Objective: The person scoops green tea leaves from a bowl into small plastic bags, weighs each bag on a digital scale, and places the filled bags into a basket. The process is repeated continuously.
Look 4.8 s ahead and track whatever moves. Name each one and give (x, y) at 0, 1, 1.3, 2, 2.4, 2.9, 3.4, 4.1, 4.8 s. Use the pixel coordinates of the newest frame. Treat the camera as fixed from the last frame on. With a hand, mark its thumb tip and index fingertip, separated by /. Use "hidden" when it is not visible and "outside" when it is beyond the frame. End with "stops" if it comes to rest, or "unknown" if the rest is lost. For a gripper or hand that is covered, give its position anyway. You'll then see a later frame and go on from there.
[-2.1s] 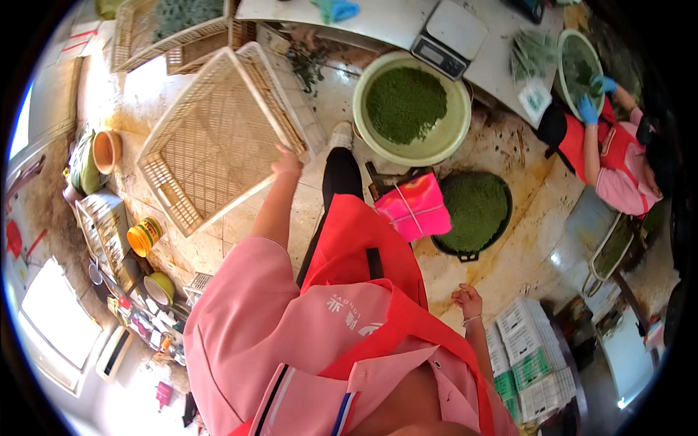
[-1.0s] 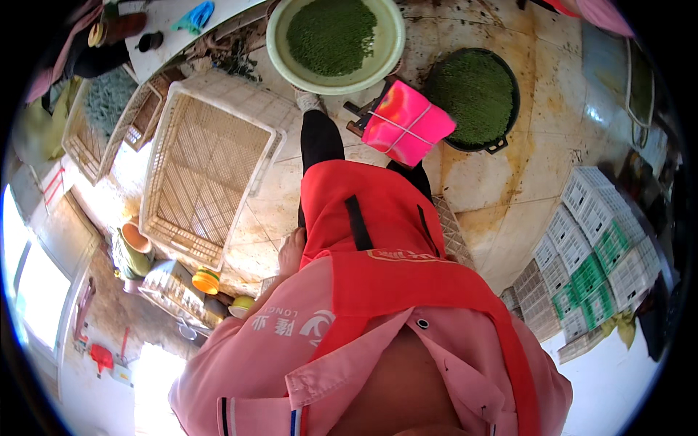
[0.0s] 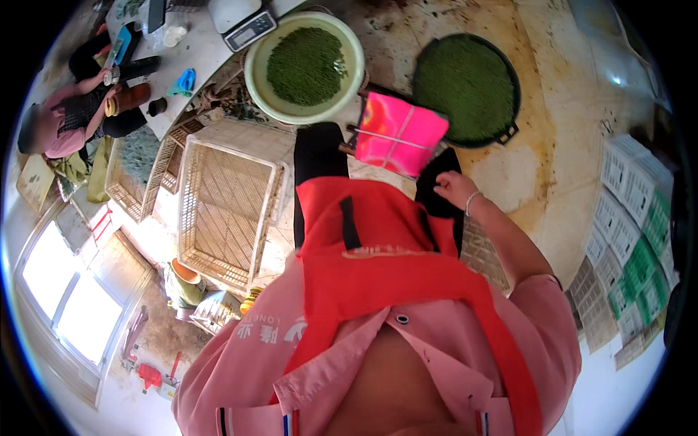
small stool with pink cushion: (397, 134) (380, 152) (385, 152) (390, 140) (370, 136) (350, 133) hidden hidden (337, 120)
left hand: (312, 265)/(310, 264) (257, 159)/(247, 147) (260, 142)/(264, 131) (252, 158)/(238, 154) (278, 165)/(273, 160) (283, 177)/(281, 173) (282, 180)/(278, 182) (286, 158)/(283, 155) (336, 132)/(339, 122)
right hand: (435, 192)/(437, 182) (345, 157)/(349, 150) (348, 156)/(347, 154) (351, 148)/(350, 137) (349, 143)/(352, 134) (339, 163)/(336, 161) (333, 138)/(331, 137) (338, 129)/(333, 130) (339, 110)/(338, 109)

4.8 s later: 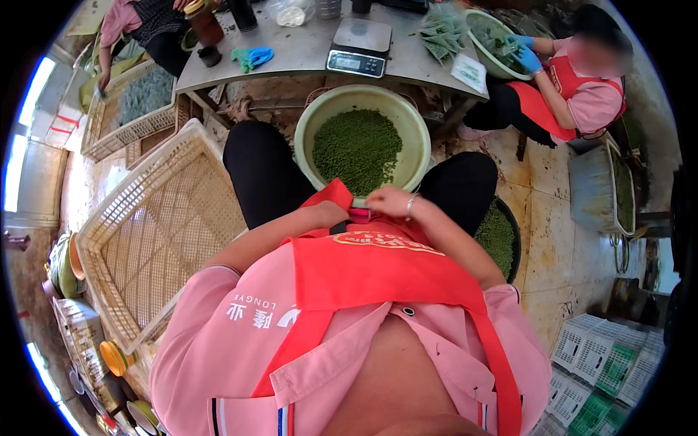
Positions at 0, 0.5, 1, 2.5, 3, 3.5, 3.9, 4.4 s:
small clear bag of greens: hidden (441, 47) (430, 35) (364, 33) stops
left hand: (345, 231)/(351, 224) (350, 183)/(355, 183) (324, 83)/(316, 72) (349, 134)/(351, 139) (344, 146)/(345, 147) (346, 149)/(345, 149) (346, 145)/(344, 146) (349, 160)/(349, 141)
right hand: (370, 205)/(366, 205) (436, 48)/(435, 45) (434, 20)/(431, 16) (381, 103)/(381, 103) (373, 51)/(376, 45) (369, 39)/(367, 32) (365, 117)/(368, 118) (356, 163)/(357, 161)

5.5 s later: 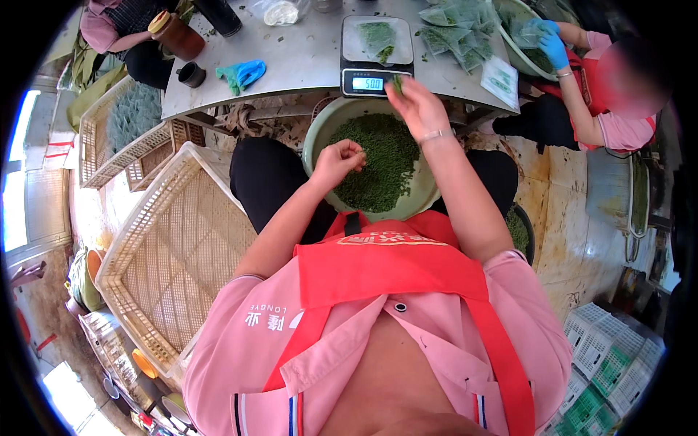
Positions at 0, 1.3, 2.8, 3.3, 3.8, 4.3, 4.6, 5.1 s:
small clear bag of greens: (376, 38) (376, 38) (376, 38) (375, 34) (321, 81) (320, 81) (318, 81) (255, 93)
small clear bag of greens: hidden hidden hidden hidden hidden hidden (436, 33) (370, 40)
left hand: (362, 155)/(361, 154) (318, 106)/(320, 105) (368, 150)/(363, 141) (318, 81)/(313, 76) (330, 95)/(316, 75) (333, 94)/(312, 74) (334, 87)/(310, 73) (240, 95)/(240, 90)
right hand: (406, 92)/(403, 86) (380, 86)/(390, 88) (384, 149)/(390, 147) (379, 56)/(385, 52) (333, 94)/(332, 91) (367, 62)/(357, 54) (442, 19)/(438, 14) (384, 78)/(377, 67)

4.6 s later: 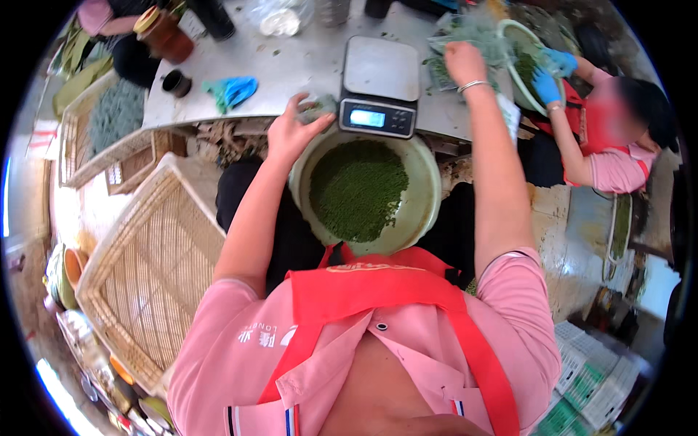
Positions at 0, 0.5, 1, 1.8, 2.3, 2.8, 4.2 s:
small clear bag of greens: (315, 108) (249, 114) (168, 188) (184, 192) stops
small clear bag of greens: (445, 63) (377, 68) stops
left hand: (332, 117)/(306, 95) (229, 118)/(228, 109) (173, 186)/(168, 195) (357, 197)/(362, 177) (352, 185)/(352, 175) (347, 179)/(346, 172) (343, 164)/(339, 158)
right hand: (455, 50)/(450, 44) (387, 113)/(380, 100) (365, 195)/(363, 186) (365, 199)/(364, 195) (407, 107)/(403, 100) (361, 227)/(364, 220) (400, 122)/(404, 117)

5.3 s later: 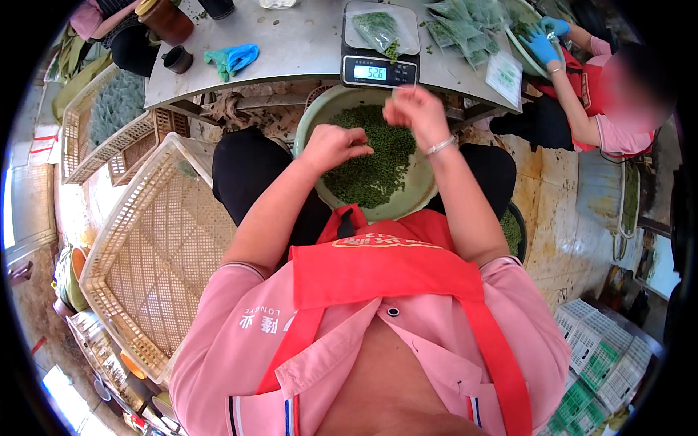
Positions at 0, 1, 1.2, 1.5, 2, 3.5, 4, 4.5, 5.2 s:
small clear bag of greens: (376, 29) (325, 48) (315, 69) (319, 67) (314, 65) (195, 177) stops
left hand: (370, 148)/(362, 139) (320, 68)/(304, 45) (317, 83)/(307, 61) (317, 87)/(309, 63) (318, 71)/(299, 62) (179, 173)/(174, 179) (281, 129)/(281, 120) (324, 122)/(323, 115) (298, 82)/(298, 78)
right hand: (395, 104)/(395, 99) (354, 56)/(353, 53) (329, 79)/(327, 77) (328, 90)/(322, 86) (423, 59)/(415, 39) (371, 195)/(383, 186) (371, 161)/(372, 159) (392, 60)/(390, 53) (386, 140)/(383, 134)

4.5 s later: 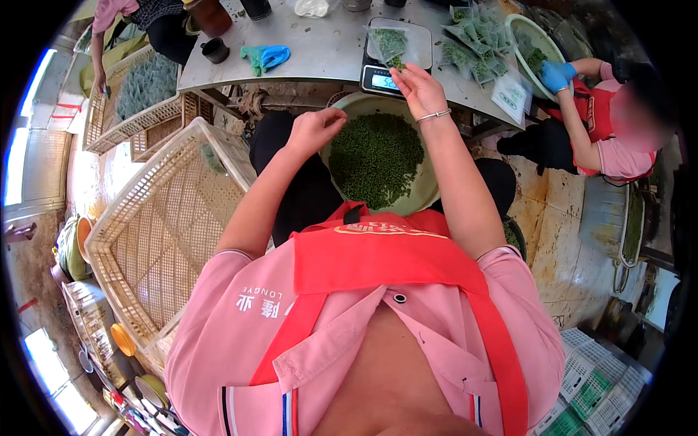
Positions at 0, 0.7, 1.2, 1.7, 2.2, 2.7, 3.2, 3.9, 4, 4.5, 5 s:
small clear bag of greens: (388, 44) (388, 44) (387, 39) (340, 74) (332, 70) (278, 85) (203, 187) (224, 168) stops
small clear bag of greens: hidden hidden hidden hidden (457, 50) (426, 33) (392, 54) stops
left hand: (341, 123)/(341, 118) (321, 86)/(322, 83) (333, 86)/(328, 79) (343, 94)/(331, 72) (335, 88)/(317, 71) (276, 88)/(271, 82) (215, 180)/(211, 188) (268, 245)/(257, 240) (267, 239)/(259, 236) (263, 213)/(260, 209) (318, 129)/(318, 123)
right hand: (405, 73)/(405, 67) (395, 146)/(393, 141) (388, 62)/(390, 58) (350, 92)/(347, 91) (414, 77)/(407, 64) (440, 45)/(432, 33) (384, 145)/(379, 130) (372, 196)/(375, 191) (376, 186)/(377, 182) (413, 90)/(410, 82) (379, 204)/(382, 202)

